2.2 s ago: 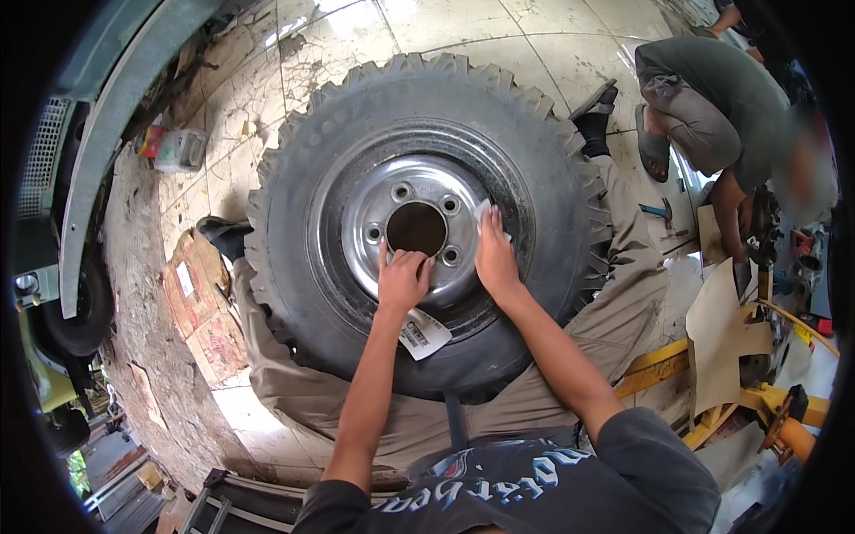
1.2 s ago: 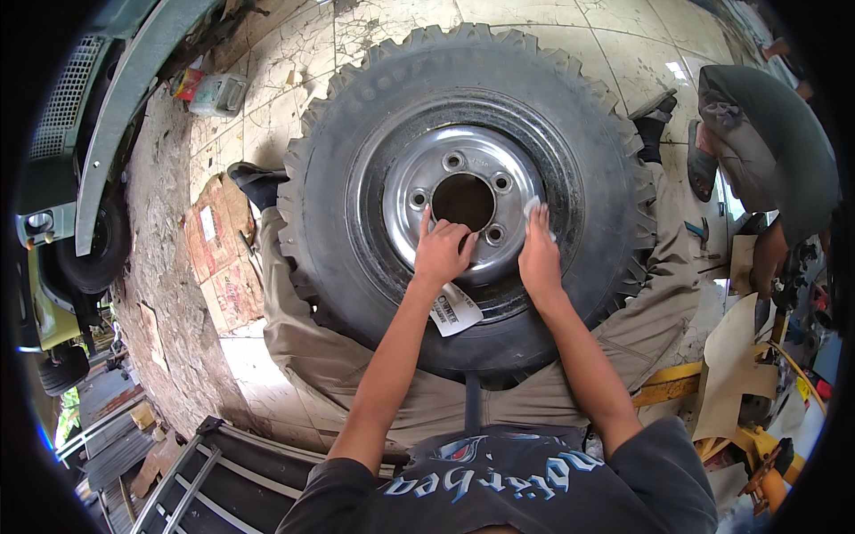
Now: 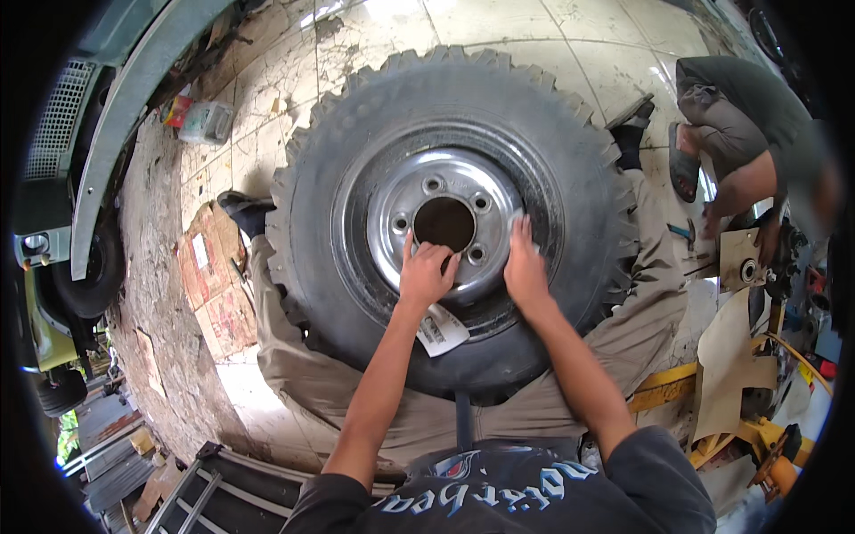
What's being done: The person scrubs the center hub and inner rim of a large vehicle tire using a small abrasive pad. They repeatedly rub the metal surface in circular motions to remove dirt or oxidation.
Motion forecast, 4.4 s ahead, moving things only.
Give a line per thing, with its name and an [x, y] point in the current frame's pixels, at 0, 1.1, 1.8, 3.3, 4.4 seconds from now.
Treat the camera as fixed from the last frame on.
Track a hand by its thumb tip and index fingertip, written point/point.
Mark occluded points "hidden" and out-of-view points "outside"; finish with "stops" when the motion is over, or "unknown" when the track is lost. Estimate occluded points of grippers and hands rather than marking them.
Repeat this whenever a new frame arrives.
small abrasive sandpaper pad: [518, 223] [514, 225] [540, 226] [523, 237] [524, 234]
right hand: [517, 255]/[520, 223] [511, 246]/[511, 222] [550, 219]/[533, 205] [516, 249]/[522, 226] [512, 242]/[522, 220]

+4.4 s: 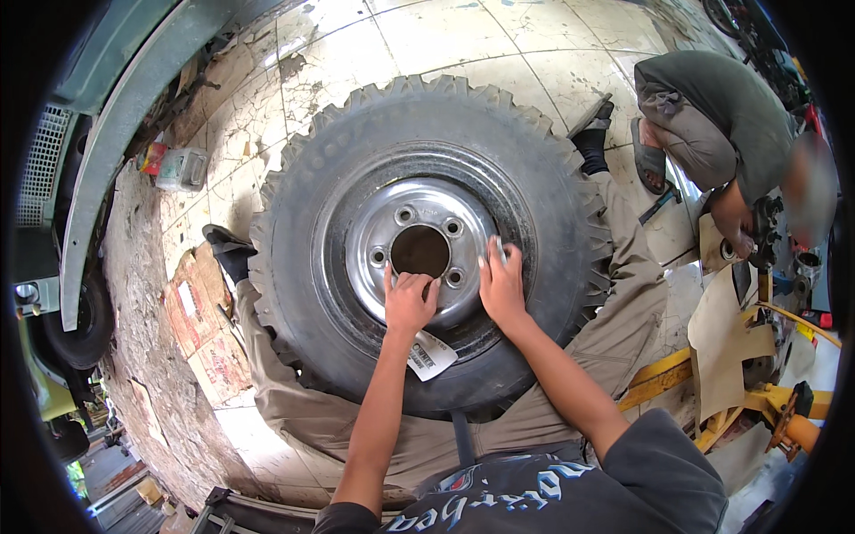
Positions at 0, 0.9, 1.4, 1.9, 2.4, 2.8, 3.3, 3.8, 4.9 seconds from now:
small abrasive sandpaper pad: [497, 252] [494, 242] [495, 245] [492, 255] [488, 232] [490, 249] [483, 230] [487, 264] [489, 252]
right hand: [486, 262]/[494, 240] [486, 253]/[493, 231] [487, 256]/[495, 233] [486, 267]/[492, 242] [487, 247]/[492, 224] [486, 263]/[494, 237] [480, 238]/[489, 215] [486, 276]/[493, 248] [485, 263]/[497, 237]

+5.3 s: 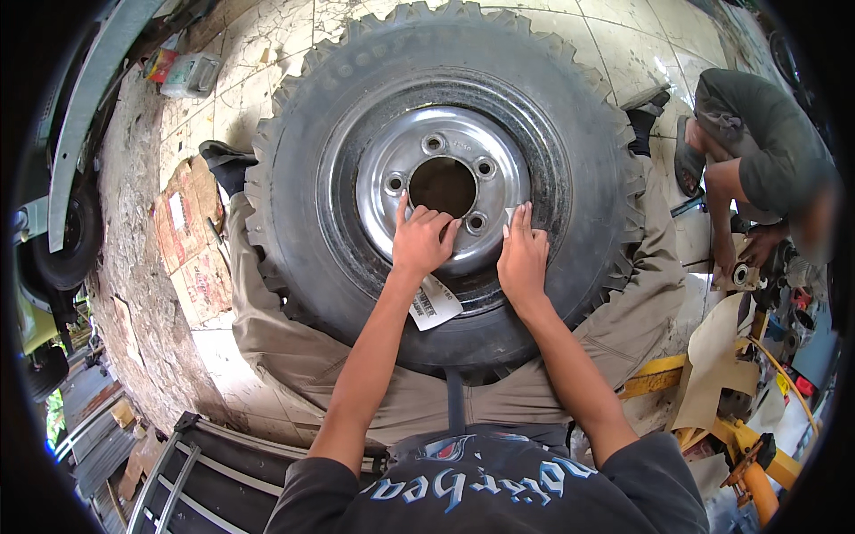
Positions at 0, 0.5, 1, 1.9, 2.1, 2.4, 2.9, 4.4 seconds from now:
small abrasive sandpaper pad: [512, 218] [521, 190] [518, 205] [518, 215] [519, 203] [520, 198] [523, 189] [524, 198]
right hand: [507, 228]/[522, 202] [511, 208]/[528, 184] [512, 214]/[528, 190] [514, 218]/[531, 197] [513, 212]/[528, 192] [513, 211]/[530, 187] [515, 199]/[531, 179] [519, 205]/[531, 184]

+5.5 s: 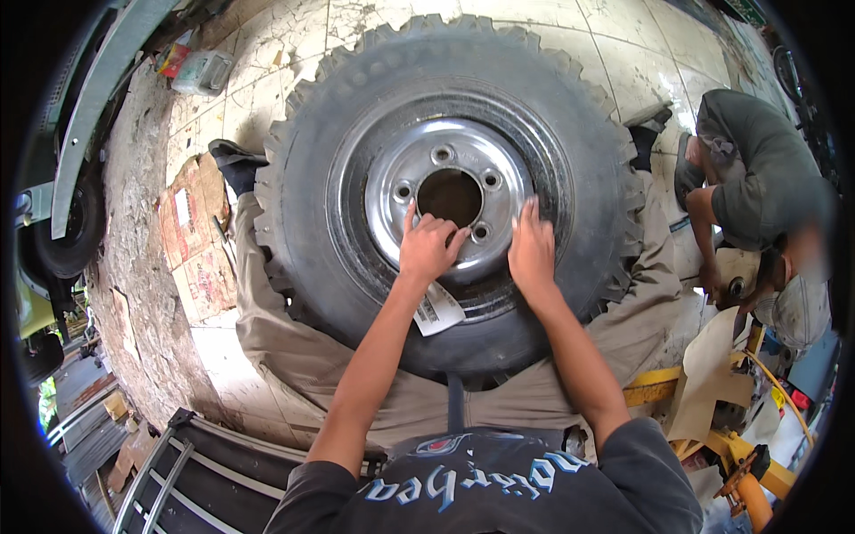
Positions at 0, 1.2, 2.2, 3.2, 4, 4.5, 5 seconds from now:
small abrasive sandpaper pad: [522, 212] [521, 212] [517, 231] [522, 211] [515, 223] [517, 203] [517, 217]
right hand: [515, 227]/[529, 204] [516, 226]/[530, 204] [510, 242]/[526, 221] [512, 218]/[533, 201] [512, 232]/[525, 207] [513, 211]/[528, 188] [513, 229]/[527, 206]

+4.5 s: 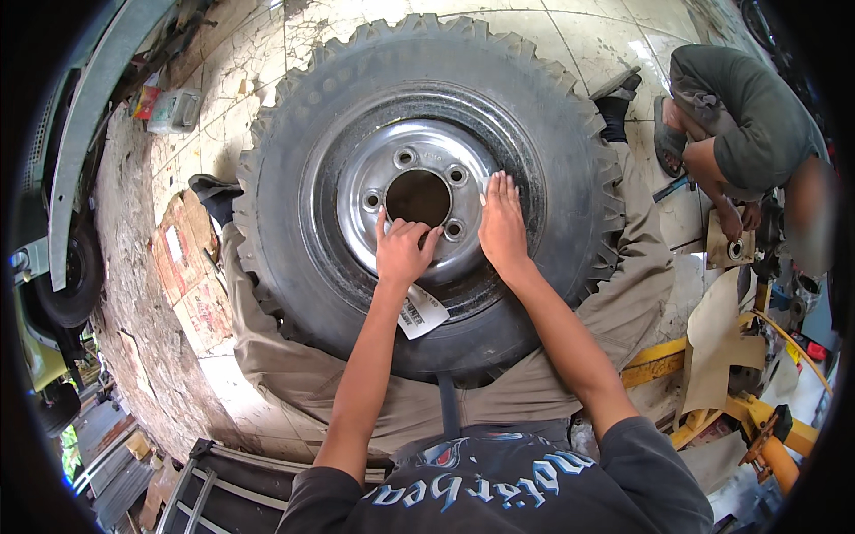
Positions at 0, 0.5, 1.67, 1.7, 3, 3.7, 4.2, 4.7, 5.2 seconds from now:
small abrasive sandpaper pad: [488, 195] [490, 209] [485, 167] [485, 169] [486, 172] [483, 200] [485, 193] [483, 166] [484, 171]
right hand: [485, 204]/[497, 178] [488, 221]/[499, 197] [483, 186]/[494, 160] [483, 183]/[493, 156] [481, 185]/[494, 159] [481, 214]/[494, 189] [482, 201]/[494, 174] [481, 185]/[491, 158] [480, 185]/[491, 158]

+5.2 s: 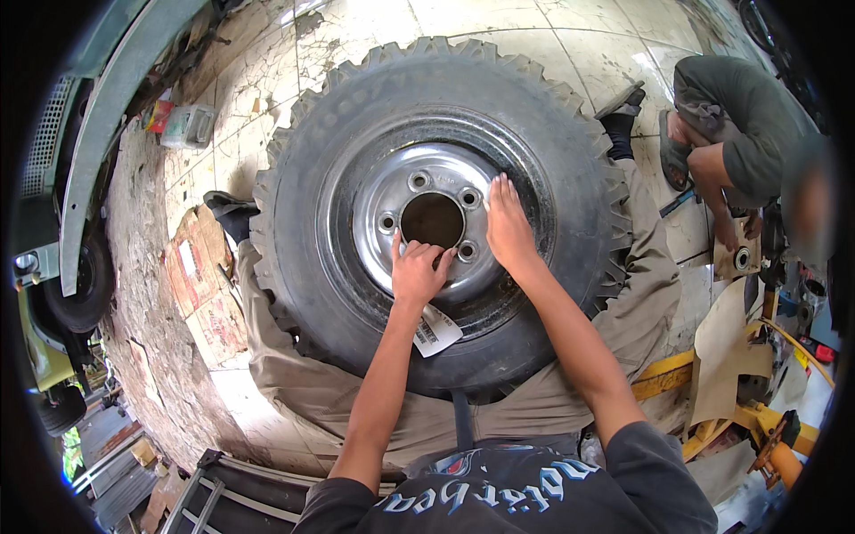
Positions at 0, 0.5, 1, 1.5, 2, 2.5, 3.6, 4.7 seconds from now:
small abrasive sandpaper pad: [493, 192] [492, 207] [499, 226] [495, 242] [499, 232] [538, 188] [504, 228] [489, 245]
left hand: [452, 251]/[442, 255] [449, 253]/[440, 256] [448, 253]/[439, 256] [448, 251]/[438, 256] [449, 253]/[439, 257] [473, 265]/[466, 240] [449, 243]/[440, 225] [453, 247]/[443, 247]
right hand: [489, 206]/[499, 180] [490, 223]/[498, 195] [494, 242]/[502, 215] [497, 255]/[503, 228] [499, 241]/[503, 213] [543, 189]/[537, 173] [502, 234]/[510, 215] [484, 262]/[504, 233]

